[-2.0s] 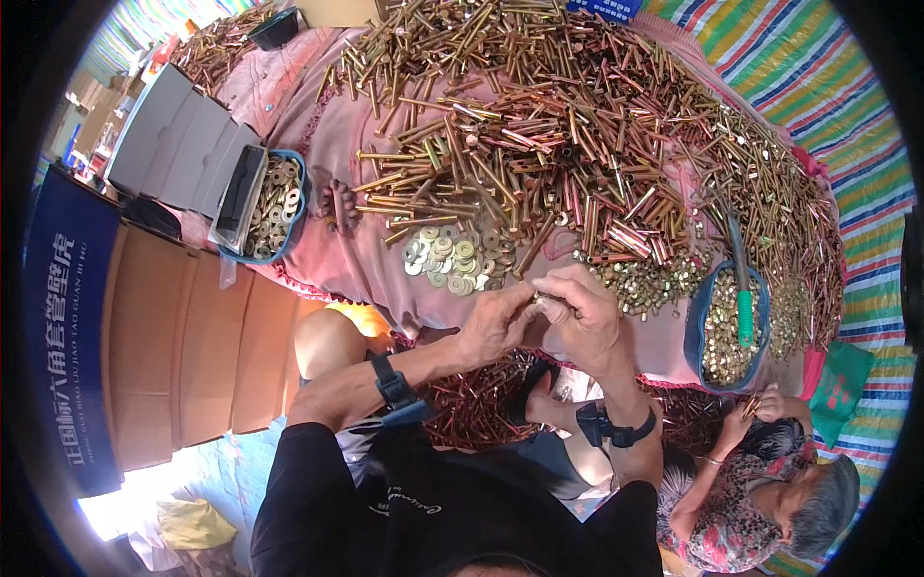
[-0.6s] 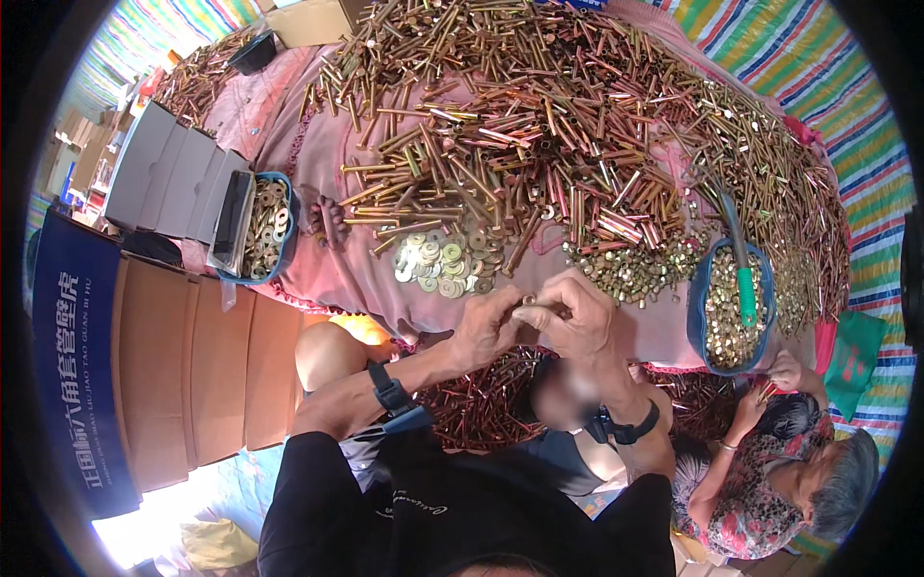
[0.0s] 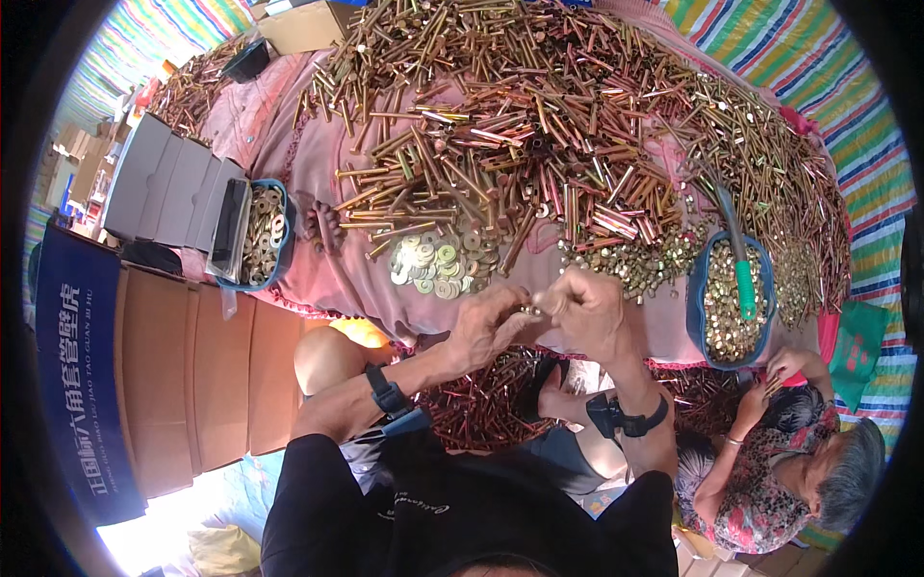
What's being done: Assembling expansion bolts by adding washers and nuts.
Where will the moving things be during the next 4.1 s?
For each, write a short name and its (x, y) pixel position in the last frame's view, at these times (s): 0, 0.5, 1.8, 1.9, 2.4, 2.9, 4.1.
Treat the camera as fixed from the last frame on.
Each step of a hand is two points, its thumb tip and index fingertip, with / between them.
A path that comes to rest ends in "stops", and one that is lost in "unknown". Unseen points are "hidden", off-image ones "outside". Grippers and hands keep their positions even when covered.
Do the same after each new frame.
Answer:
brass expansion bolt: (530, 310) (543, 352) hidden hidden hidden hidden hidden
brass expansion bolt: hidden hidden (419, 233) (416, 235) (442, 242) (516, 290) (521, 282)
left hand: (529, 318)/(526, 304) (540, 372)/(542, 340) (441, 250)/(438, 245) (438, 251)/(436, 246) (460, 257)/(456, 252) (521, 307)/(517, 300) (529, 297)/(521, 265)
right hand: (538, 301)/(553, 301) (533, 258)/(513, 243) (499, 304)/(506, 289) (496, 307)/(503, 291) (517, 274)/(524, 268) (552, 253)/(549, 254) (598, 252)/(593, 235)

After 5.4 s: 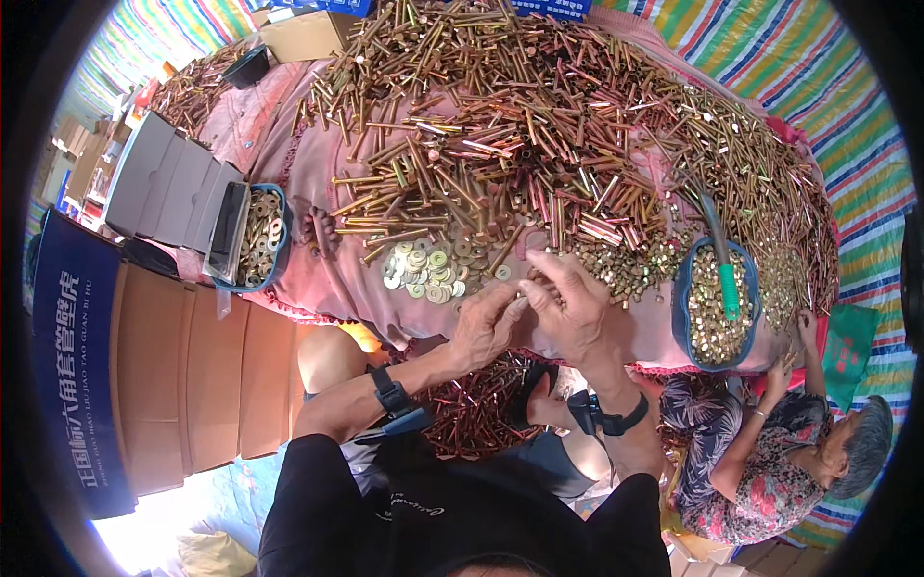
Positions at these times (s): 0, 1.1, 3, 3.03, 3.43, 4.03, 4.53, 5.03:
brass expansion bolt: (520, 296) (507, 289) (506, 310) (505, 310) (510, 304) (515, 303) (512, 305) (524, 300)
left hand: (522, 301)/(525, 283) (514, 300)/(517, 285) (515, 309)/(517, 302) (514, 310)/(516, 303) (512, 311)/(517, 301) (507, 311)/(511, 303) (507, 313)/(509, 309) (515, 313)/(519, 305)
right hand: (532, 281)/(541, 246) (547, 308)/(549, 299) (517, 306)/(524, 297) (516, 306)/(524, 296) (508, 313)/(515, 286) (509, 315)/(520, 294) (502, 315)/(523, 297) (510, 317)/(532, 299)

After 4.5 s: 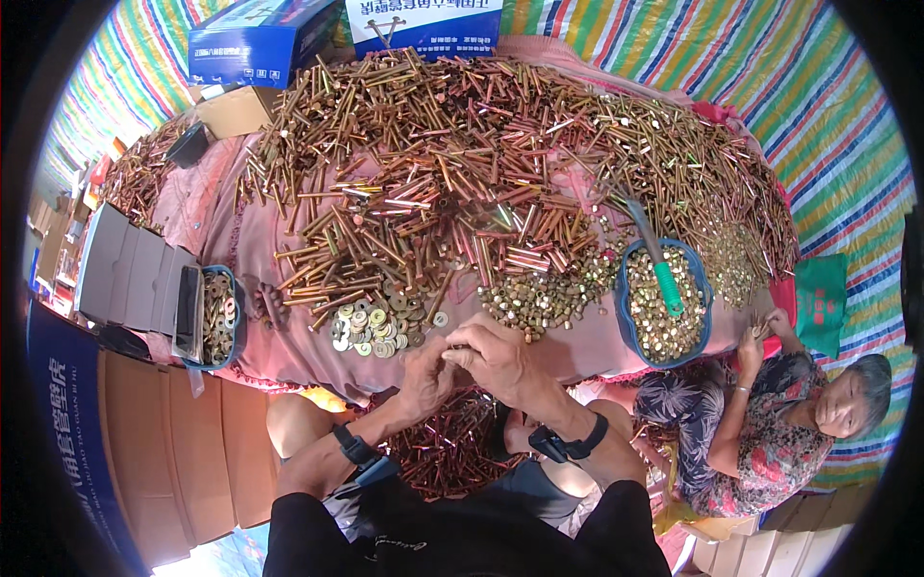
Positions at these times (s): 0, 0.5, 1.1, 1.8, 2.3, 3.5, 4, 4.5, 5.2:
brass expansion bolt: (455, 348) (464, 341) (483, 401) hidden hidden hidden hidden hidden hidden
brass expansion bolt: hidden hidden hidden hidden (418, 285) (455, 321) (460, 328) (464, 323) (459, 319)
copper-colored metal sleeve: hidden hidden hidden hidden hidden hidden (477, 260) (484, 286) (496, 284)
left hand: (455, 355)/(455, 351) (462, 354)/(463, 346) (442, 324)/(438, 321) (436, 309)/(441, 279) (429, 308)/(422, 286) (458, 335)/(451, 309) (466, 336)/(467, 323) stops
right hand: (444, 360)/(460, 340) (452, 360)/(470, 339) (466, 374)/(477, 371) (462, 328)/(470, 321) (445, 314)/(449, 305) (496, 264)/(506, 257) (477, 270)/(489, 262) (488, 278)/(493, 260) (492, 294)/(509, 253)

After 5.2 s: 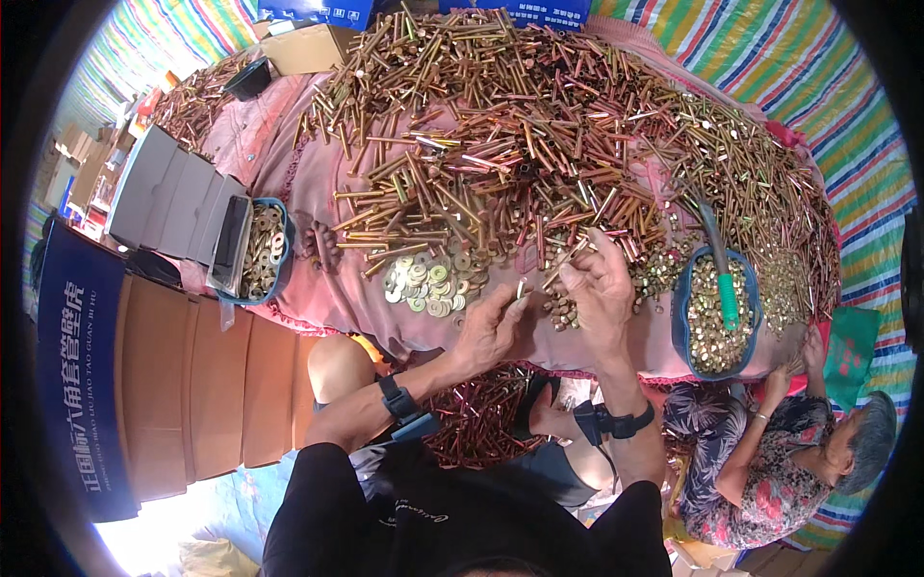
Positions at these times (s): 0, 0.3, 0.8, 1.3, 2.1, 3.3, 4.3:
brass expansion bolt: (520, 290) (525, 294) (515, 296) (511, 289) (540, 339) (521, 323) (523, 308)
left hand: (522, 302)/(525, 299) (527, 309)/(530, 298) (523, 312)/(524, 292) (517, 302)/(519, 281) (528, 349)/(542, 320) (519, 327)/(527, 312) (525, 318)/(523, 312)
right hand: (561, 271)/(583, 232) (553, 272)/(581, 229) (522, 303)/(524, 287) (562, 259)/(567, 259) (566, 254)/(569, 247) (547, 283)/(559, 284) (533, 306)/(530, 291)

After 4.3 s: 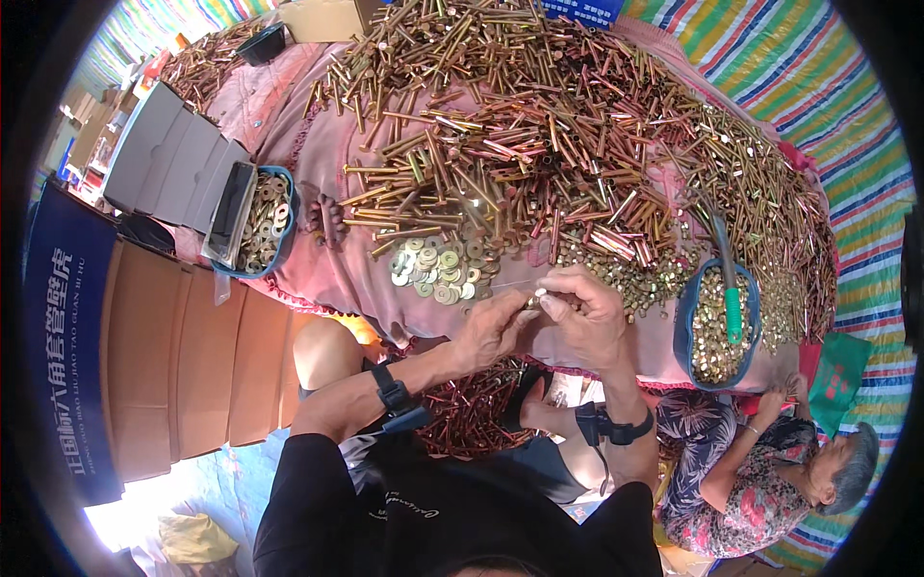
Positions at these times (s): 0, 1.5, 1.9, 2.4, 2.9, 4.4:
left hand: (532, 312)/(531, 305) (523, 316)/(530, 303) (524, 316)/(525, 309) (521, 317)/(525, 310) (525, 319)/(523, 308) (525, 353)/(526, 347)
right hand: (544, 301)/(542, 285) (525, 317)/(532, 291) (516, 319)/(533, 299) (521, 318)/(535, 298) (521, 319)/(545, 310) (516, 235)/(519, 239)

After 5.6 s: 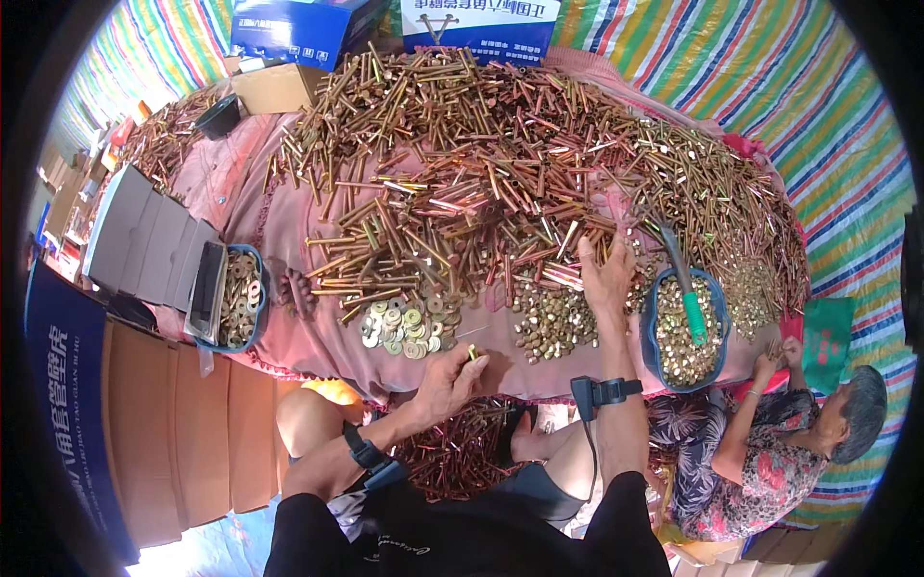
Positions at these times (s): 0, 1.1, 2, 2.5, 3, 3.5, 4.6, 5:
brass expansion bolt: (472, 353) (473, 343) (479, 334) (482, 332) (487, 333) (486, 339) (496, 349) (496, 352)
left hand: (482, 361)/(479, 368) (482, 348)/(481, 348) (488, 348)/(488, 344) (489, 348)/(487, 344) (493, 349)/(486, 349) (494, 351)/(493, 344) (502, 356)/(494, 361) (503, 358)/(497, 362)
right hand: (580, 242)/(623, 232) (430, 295)/(447, 242) (598, 223)/(612, 221) (583, 252)/(584, 253) (608, 251)/(618, 247) (609, 256)/(624, 256) (646, 240)/(659, 246) (643, 246)/(660, 247)

